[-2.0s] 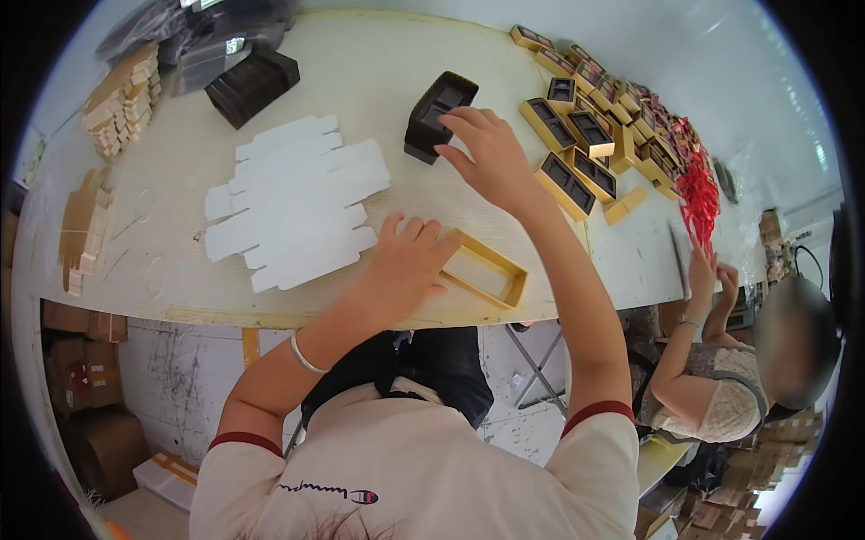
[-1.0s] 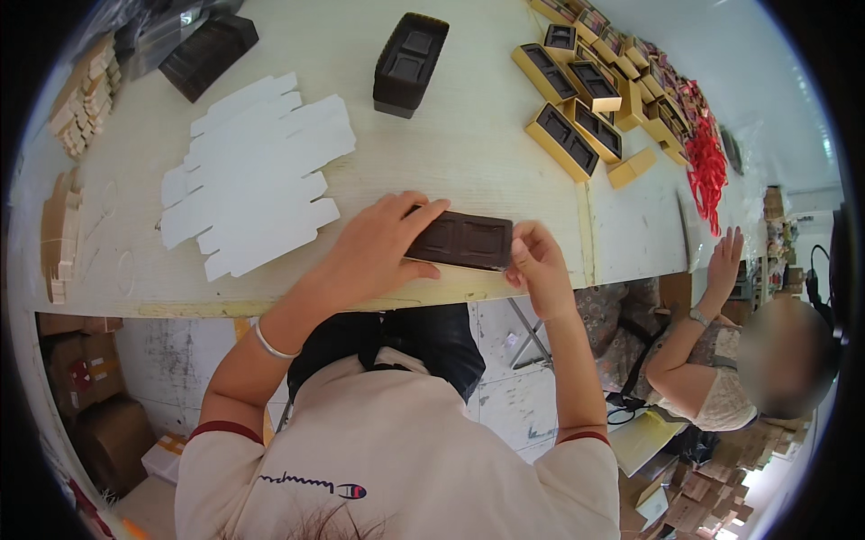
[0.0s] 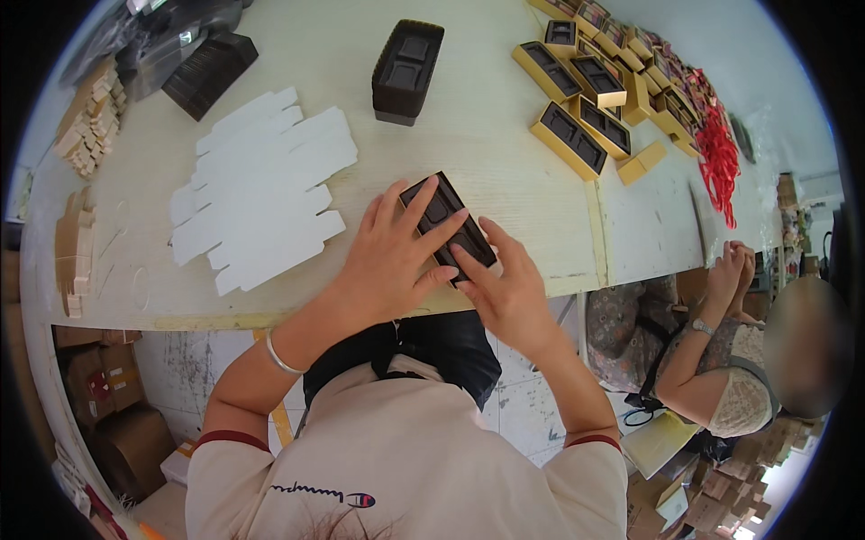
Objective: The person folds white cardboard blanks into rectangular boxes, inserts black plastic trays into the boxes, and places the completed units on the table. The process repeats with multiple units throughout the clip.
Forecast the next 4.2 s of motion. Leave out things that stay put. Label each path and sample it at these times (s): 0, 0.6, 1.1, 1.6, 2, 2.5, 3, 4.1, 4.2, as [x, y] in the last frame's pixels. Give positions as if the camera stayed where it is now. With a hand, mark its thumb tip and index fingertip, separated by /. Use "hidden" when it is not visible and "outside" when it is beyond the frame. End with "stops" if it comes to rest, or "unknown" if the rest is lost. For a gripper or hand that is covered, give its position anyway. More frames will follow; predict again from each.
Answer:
gold cardboard box: [447, 231] [436, 254] [439, 266] [496, 172] [616, 103] stops
black plastic tray: [447, 227] [437, 252] [441, 263] [506, 166] hidden hidden hidden hidden hidden
white and gold cardboard box blank: [262, 189] [262, 189] [262, 189] [262, 189] [261, 182] [345, 257] [442, 236] [443, 292] [443, 293]
left hand: [448, 272]/[460, 216] [437, 241]/[438, 203] [433, 263]/[440, 226] [335, 267]/[337, 228] [254, 271]/[254, 244] [311, 309]/[319, 299] [402, 292]/[410, 275] [404, 259]/[405, 245] [405, 254]/[407, 242]
right hand: [456, 291]/[459, 247] [469, 283]/[459, 242] [455, 289]/[450, 245] [521, 211]/[524, 174] [514, 174]/[521, 128] [412, 294]/[394, 278] [475, 287]/[481, 269] [465, 328]/[464, 293] [468, 339]/[470, 307]

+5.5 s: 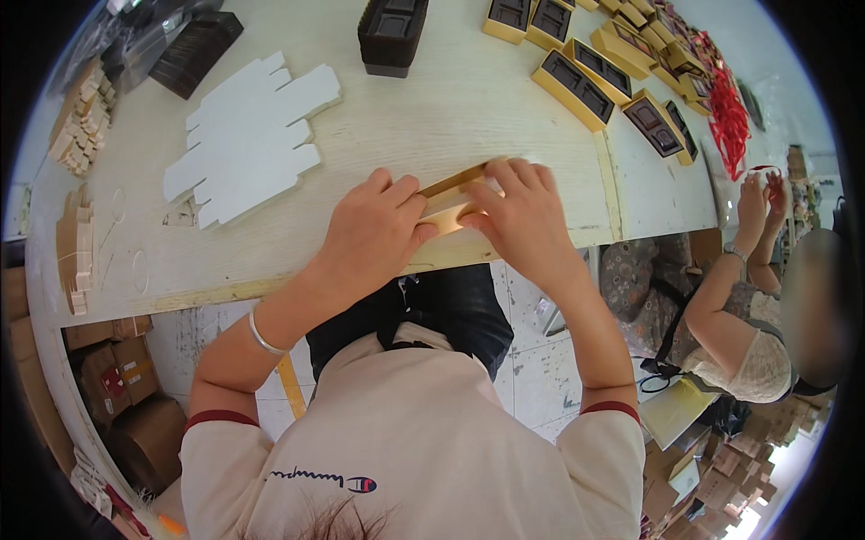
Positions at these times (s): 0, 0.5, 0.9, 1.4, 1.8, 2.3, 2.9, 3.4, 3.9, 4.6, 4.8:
white and gold cardboard box blank: [449, 204] [438, 205] [431, 191] [418, 183] [417, 180] [418, 185] [420, 183] [417, 189] [407, 179] stops
left hand: [429, 233]/[419, 213] [389, 274]/[413, 235] [427, 257]/[424, 232] [418, 240]/[411, 236] [417, 242]/[425, 213] [417, 247]/[411, 240] [412, 249]/[424, 209] [413, 255]/[407, 229] [414, 241]/[408, 241] [398, 226]/[404, 201] [402, 238]/[400, 230]
right hand: [470, 218]/[471, 207] [444, 270]/[452, 250] [441, 250]/[447, 245] [463, 282]/[429, 227] [437, 240]/[439, 221] [439, 259]/[434, 237] [440, 248]/[437, 232] [443, 247]/[449, 231] [464, 253]/[442, 228] [418, 239]/[421, 218] [428, 249]/[423, 233]

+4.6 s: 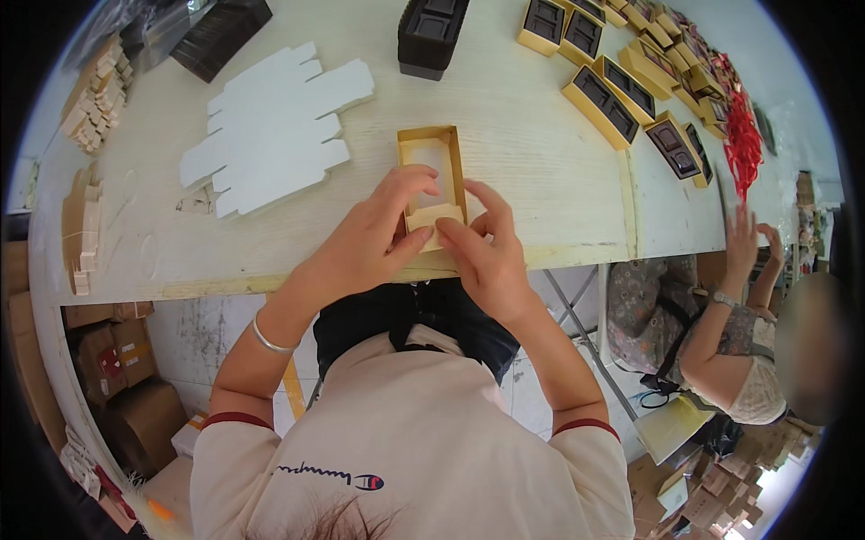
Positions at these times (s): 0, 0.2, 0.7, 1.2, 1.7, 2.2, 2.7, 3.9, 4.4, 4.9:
white and gold cardboard box blank: [432, 184] [436, 184] [423, 212] [432, 211] [442, 205] [444, 209] [445, 211] [436, 201] [443, 212] outside
black plastic tray: [435, 19] [435, 19] [435, 19] [435, 19] [442, 12] [463, 3] [536, 129] [436, 197] [443, 209] [512, 80]
left hand: [424, 229]/[431, 204] [426, 241]/[425, 233] [425, 177]/[428, 162] [404, 192]/[408, 155] [410, 248]/[413, 175] [417, 244]/[415, 173] [420, 247]/[411, 167] [453, 245]/[465, 180] [401, 226]/[395, 159] [271, 203]/[267, 175]
right hand: [441, 243]/[448, 222] [450, 253]/[447, 237] [462, 263]/[466, 262] [466, 272]/[469, 236] [445, 40]/[451, 44] [458, 18]/[467, 15] [648, 117]/[609, 121] [475, 253]/[466, 210] [466, 261]/[477, 208] [576, 134]/[587, 86]

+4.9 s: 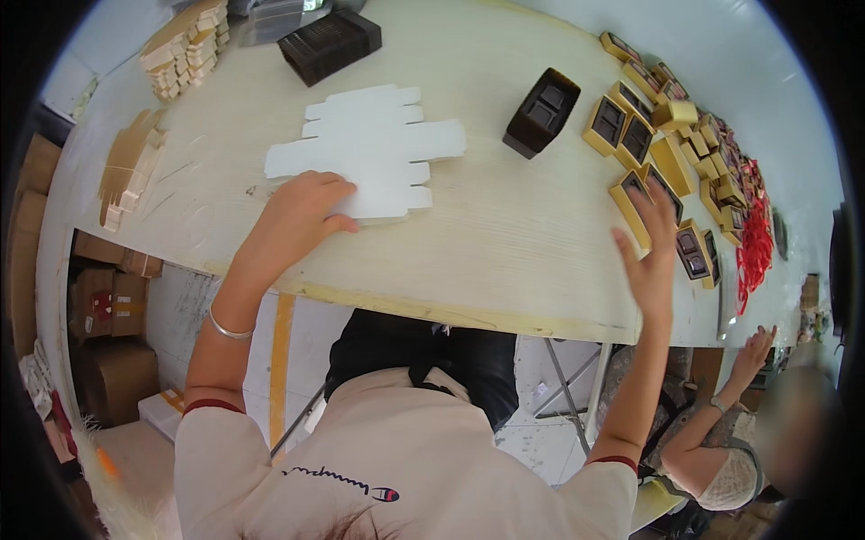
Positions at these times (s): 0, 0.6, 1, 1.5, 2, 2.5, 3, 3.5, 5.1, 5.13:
black plastic tray: [580, 178] [650, 86] hidden hidden hidden hidden hidden hidden hidden hidden
white and gold cardboard box blank: [365, 151] [501, 279] [491, 282] [496, 273] [513, 292] [508, 297] [509, 294] [515, 275] [523, 269] [523, 268]
left hand: [344, 221]/[348, 194] [464, 334]/[469, 326] [466, 340]/[469, 320] [475, 305]/[466, 298] [471, 275]/[470, 258] [493, 266]/[509, 263] [487, 294]/[495, 286] [500, 313]/[492, 291] [503, 316]/[511, 294] [503, 312]/[511, 288]
right hand: [614, 229]/[632, 191] [504, 343]/[512, 328] [501, 344]/[511, 325] [506, 324]/[518, 329] [493, 355]/[493, 321] [509, 328]/[522, 310] [513, 330]/[515, 317] [541, 312]/[546, 293] [509, 324]/[524, 307] [510, 322]/[524, 306]

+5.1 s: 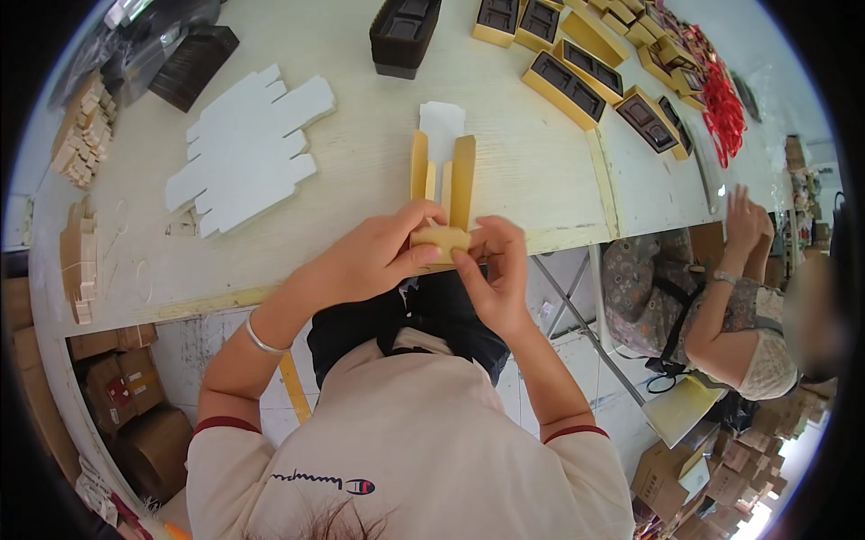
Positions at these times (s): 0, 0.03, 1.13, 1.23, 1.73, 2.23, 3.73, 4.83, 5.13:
white and gold cardboard box blank: [442, 196] [442, 196] [421, 200] [419, 206] [412, 193] [406, 187] [406, 215] [443, 199] [446, 200]
black plastic tray: [406, 19] [406, 19] [406, 19] [406, 19] [406, 19] [406, 19] [406, 19] [401, 15] outside
left hand: [434, 255]/[436, 228] [434, 251]/[434, 222] [411, 272]/[417, 243] [402, 275]/[404, 249] [416, 259]/[414, 240] [413, 244]/[411, 233] [377, 219]/[415, 154] [424, 236]/[419, 161] [417, 229]/[415, 163]
right hand: [450, 261]/[456, 237] [449, 259]/[455, 236] [448, 269]/[442, 248] [468, 266]/[456, 238] [434, 257]/[433, 245] [449, 262]/[427, 240] [466, 260]/[452, 254] [424, 61]/[420, 43] [426, 46]/[435, 37]

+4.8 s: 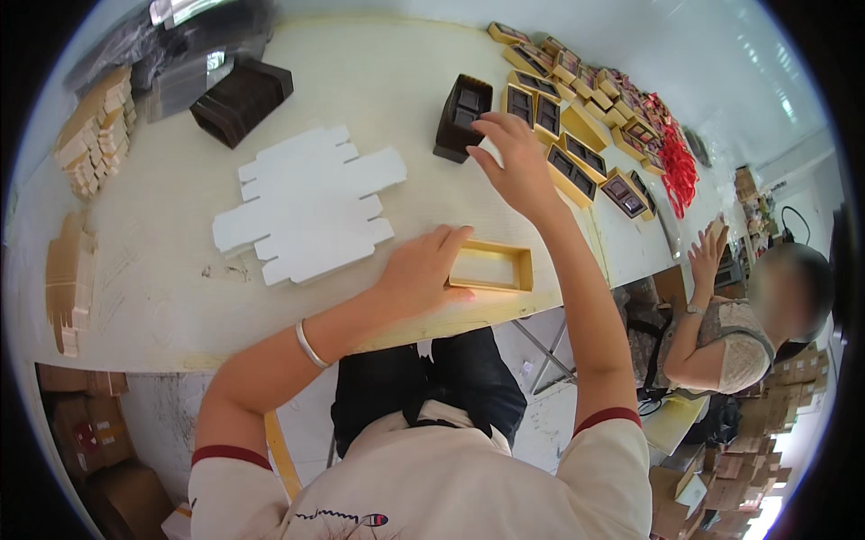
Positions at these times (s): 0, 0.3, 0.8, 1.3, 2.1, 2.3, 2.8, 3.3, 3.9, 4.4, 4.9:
white and gold cardboard box blank: [487, 266] [493, 268] [526, 272] [543, 275] [547, 259] [547, 259] [534, 258] [517, 256] [522, 258] [625, 147] [605, 148]
black plastic tray: [468, 108] [482, 90] [540, 265] [487, 268] [476, 258] [475, 257] [472, 256] [462, 256] [464, 261] [597, 130] hidden
left hand: [468, 297]/[468, 234] [464, 291]/[464, 236] [456, 291]/[457, 235] [445, 291]/[460, 233] [456, 304]/[491, 243] [451, 299]/[493, 243] [449, 304]/[489, 258] [456, 311]/[487, 263] [457, 283]/[460, 221] outside/[566, 530] outside
right hand: [479, 151]/[480, 136] [471, 135]/[481, 129] [587, 269]/[560, 265] [521, 283]/[530, 241] [508, 294]/[490, 273] [506, 291]/[485, 272] [499, 294]/[480, 277] [488, 300]/[486, 288] [450, 316]/[479, 270] [583, 178]/[612, 132] [350, 261]/[336, 230]

